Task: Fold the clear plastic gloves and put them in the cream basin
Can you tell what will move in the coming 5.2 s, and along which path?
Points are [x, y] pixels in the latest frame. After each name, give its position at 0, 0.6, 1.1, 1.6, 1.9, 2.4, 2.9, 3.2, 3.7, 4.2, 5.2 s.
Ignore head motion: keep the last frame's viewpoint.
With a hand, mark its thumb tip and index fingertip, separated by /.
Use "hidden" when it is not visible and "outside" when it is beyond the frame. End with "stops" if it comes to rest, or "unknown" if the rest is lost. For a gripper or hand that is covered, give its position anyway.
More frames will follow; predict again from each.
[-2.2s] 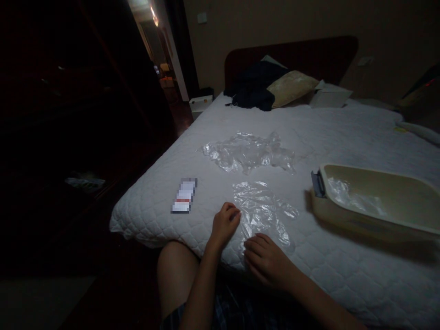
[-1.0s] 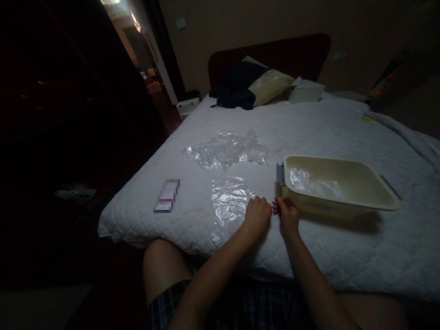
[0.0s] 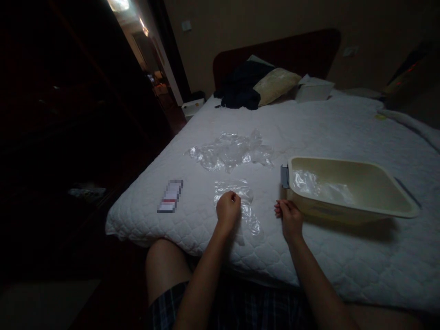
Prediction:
left hand: [236, 196]/[238, 199] [239, 198]/[241, 200] [237, 196]/[240, 199] [236, 195]/[239, 197] [237, 194]/[239, 196] [236, 195]/[237, 198] [241, 195]/[245, 195] [241, 195]/[244, 194] [216, 189]/[215, 192] [219, 189]/[219, 192] [220, 193]/[220, 191]
right hand: [280, 202]/[277, 202] [249, 186]/[249, 183] [252, 182]/[252, 180] [253, 191]/[251, 186] [254, 190]/[251, 190] [254, 189]/[255, 192] [262, 190]/[256, 189] [260, 191]/[253, 190] [255, 184]/[255, 186] [253, 184]/[251, 187] [252, 188]/[251, 186]

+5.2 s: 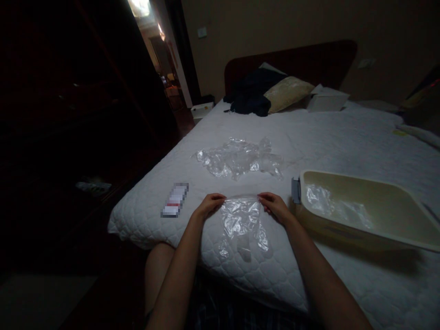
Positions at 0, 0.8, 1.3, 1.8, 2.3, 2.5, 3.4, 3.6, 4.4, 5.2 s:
left hand: [226, 201]/[226, 199] [224, 203]/[226, 202] [224, 203]/[225, 199] [224, 193]/[226, 192] [225, 198]/[227, 200] [221, 198]/[224, 201] [226, 209]/[223, 207] [227, 209]/[224, 207] [227, 211]/[226, 206] [224, 213]/[225, 210]
right hand: [260, 199]/[259, 197] [261, 201]/[258, 200] [262, 201]/[258, 199] [262, 193]/[260, 188] [254, 199]/[253, 198] [259, 198]/[258, 198] [258, 207]/[260, 213] [258, 211]/[260, 214] [259, 211]/[259, 209] [263, 214]/[258, 207]

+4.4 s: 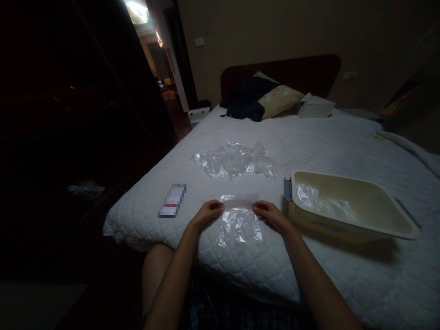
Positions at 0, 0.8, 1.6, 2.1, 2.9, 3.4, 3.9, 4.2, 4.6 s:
left hand: [224, 210]/[223, 206] [221, 212]/[222, 209] [211, 208]/[213, 204] [232, 227]/[236, 216] [223, 221]/[226, 212] [217, 211]/[216, 212] [226, 219]/[224, 216] stops
right hand: [255, 209]/[254, 207] [258, 211]/[254, 206] [264, 207]/[258, 207] [238, 228]/[235, 211] [252, 225]/[250, 209] [261, 211]/[261, 211] [258, 219]/[260, 218] stops

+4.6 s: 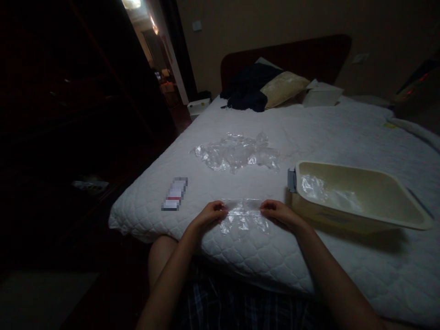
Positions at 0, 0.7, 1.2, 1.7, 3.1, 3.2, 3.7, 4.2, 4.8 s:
left hand: [229, 213]/[227, 210] [228, 212]/[226, 208] [228, 210]/[226, 209] [228, 211]/[226, 209] [225, 211]/[227, 210] [226, 211]/[228, 208] [240, 220]/[244, 217] [234, 213]/[234, 210] [230, 207]/[229, 206]
right hand: [261, 212]/[262, 210] [260, 214]/[260, 212] [261, 211]/[261, 210] [262, 206]/[262, 209] [266, 210]/[261, 209] [266, 209]/[262, 207] [263, 206]/[257, 200] [261, 206]/[260, 204] [272, 209]/[270, 205]

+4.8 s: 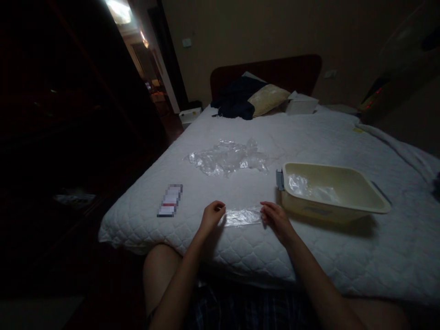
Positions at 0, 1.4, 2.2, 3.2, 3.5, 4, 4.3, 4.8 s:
clear plastic glove: [243, 216] [237, 216] [235, 214] [233, 204] [231, 203] stops
left hand: [226, 208]/[225, 208] [228, 221]/[233, 215] [230, 218]/[234, 214] [229, 210]/[229, 218] [228, 210]/[226, 213] [228, 214]/[231, 209] [229, 217]/[232, 207] [226, 213]/[230, 207]
right hand: [264, 207]/[262, 204] [250, 216]/[243, 211] [245, 213]/[238, 207] [241, 208]/[242, 211] [238, 206]/[242, 209] [237, 206]/[242, 209] [239, 205]/[241, 206] [236, 212]/[232, 204]

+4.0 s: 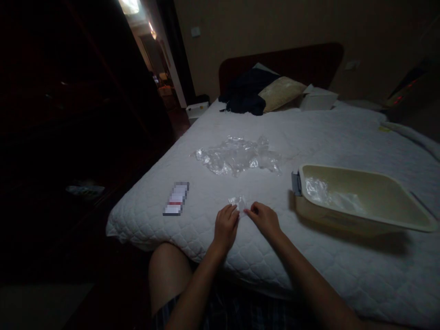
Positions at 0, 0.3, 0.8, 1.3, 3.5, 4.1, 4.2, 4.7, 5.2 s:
clear plastic glove: [239, 205] [240, 207] [238, 204] [235, 209] [348, 201] stops
left hand: [237, 218]/[241, 212] [238, 221]/[241, 211] [235, 217]/[239, 210] [225, 210]/[226, 204] unknown
right hand: [247, 210]/[252, 213] [249, 209]/[251, 209] [246, 216]/[241, 207] [244, 215]/[240, 213] [345, 200]/[343, 200] unknown

